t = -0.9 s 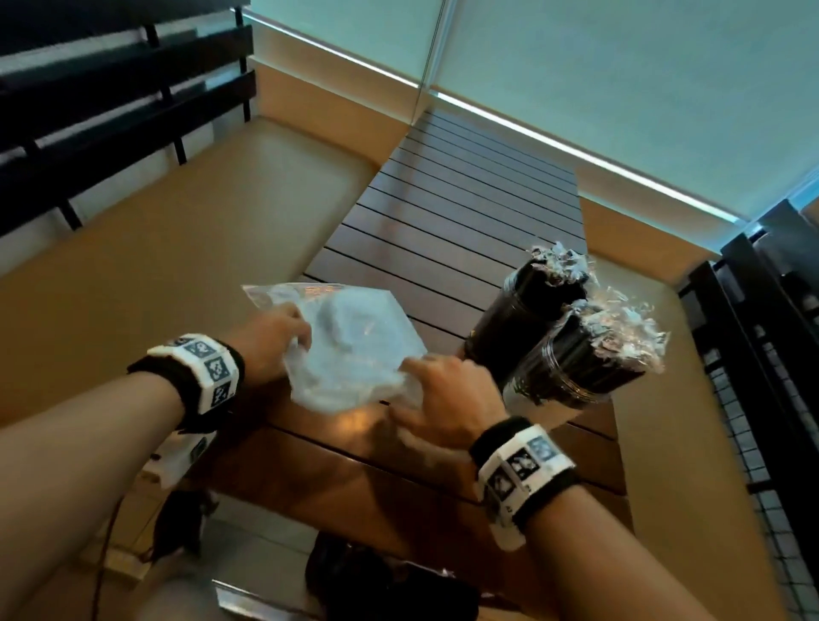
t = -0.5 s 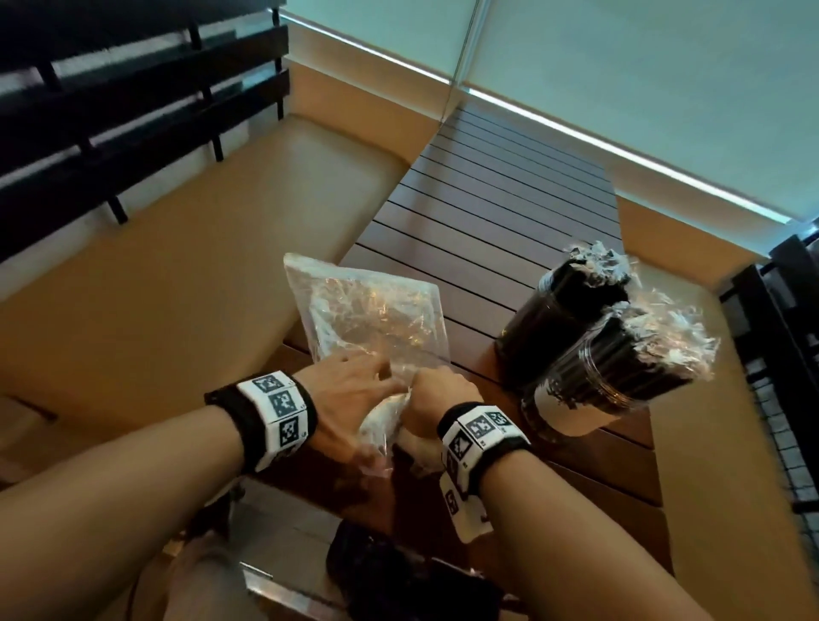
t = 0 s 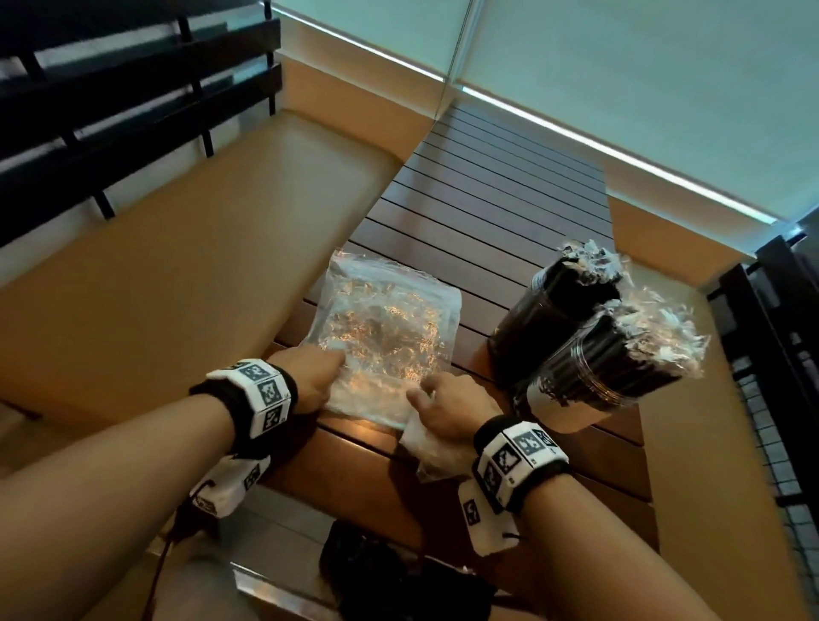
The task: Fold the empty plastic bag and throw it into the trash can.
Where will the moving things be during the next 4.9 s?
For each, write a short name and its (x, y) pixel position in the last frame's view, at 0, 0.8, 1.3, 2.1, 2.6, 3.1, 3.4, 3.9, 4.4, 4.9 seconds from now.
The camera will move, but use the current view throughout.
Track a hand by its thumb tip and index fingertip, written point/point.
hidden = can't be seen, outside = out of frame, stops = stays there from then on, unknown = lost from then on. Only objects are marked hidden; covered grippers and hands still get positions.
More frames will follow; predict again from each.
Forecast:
clear plastic bag: (381, 339) (366, 335) (359, 329) (356, 336) (374, 343) (379, 337) (373, 356) (373, 355) (377, 300) (443, 229)
left hand: (325, 378)/(337, 369) (343, 394)/(341, 396) (317, 400)/(322, 397) (318, 382)/(330, 377) (323, 371)/(348, 355) (341, 355)/(372, 341) (340, 354)/(353, 349) (333, 352)/(358, 334) (394, 275)/(383, 276) (424, 230)/(435, 193)
right hand: (411, 388)/(419, 399) (363, 379)/(387, 391) (365, 391)/(380, 380) (376, 383)/(384, 359) (402, 383)/(394, 387) (385, 395)/(393, 356) (396, 369)/(401, 376) (396, 363)/(415, 355) (386, 289)/(388, 307) (533, 152)/(492, 189)

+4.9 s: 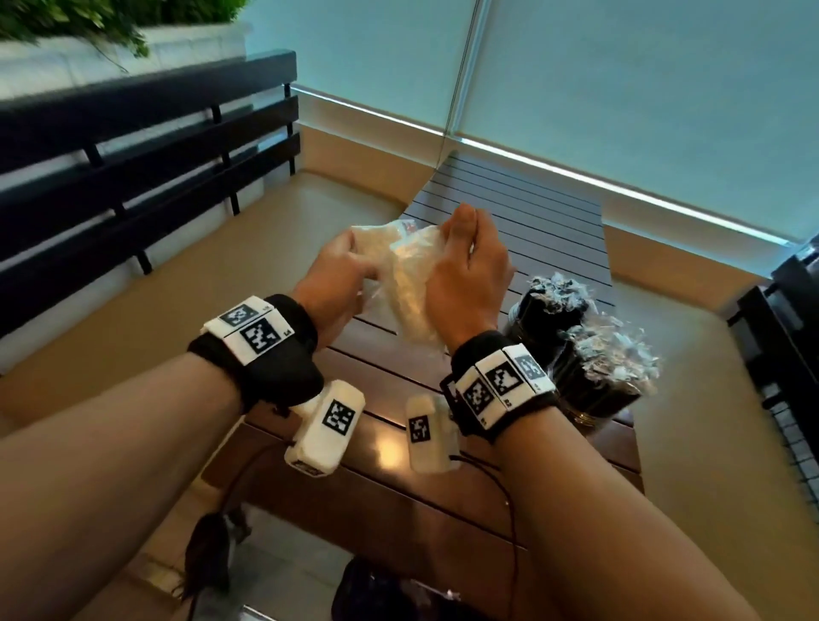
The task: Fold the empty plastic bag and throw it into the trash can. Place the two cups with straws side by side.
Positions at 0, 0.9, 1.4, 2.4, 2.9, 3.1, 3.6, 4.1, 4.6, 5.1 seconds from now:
clear plastic bag: (403, 271) (496, 256) hidden hidden hidden hidden hidden hidden hidden hidden
dark cup of black straws: (544, 320) (544, 320) (544, 320) (544, 320) (544, 320) (544, 320) (544, 320) (535, 339) (510, 322) (483, 277)
white-labeled clear cup of black straws: (598, 375) (598, 375) (598, 375) (598, 375) (598, 375) (598, 375) (598, 375) (581, 396) (584, 370) (542, 293)
left hand: (388, 273)/(398, 242) (448, 244)/(480, 293) unknown
right hand: (467, 207)/(440, 237) (474, 250)/(513, 226) unknown

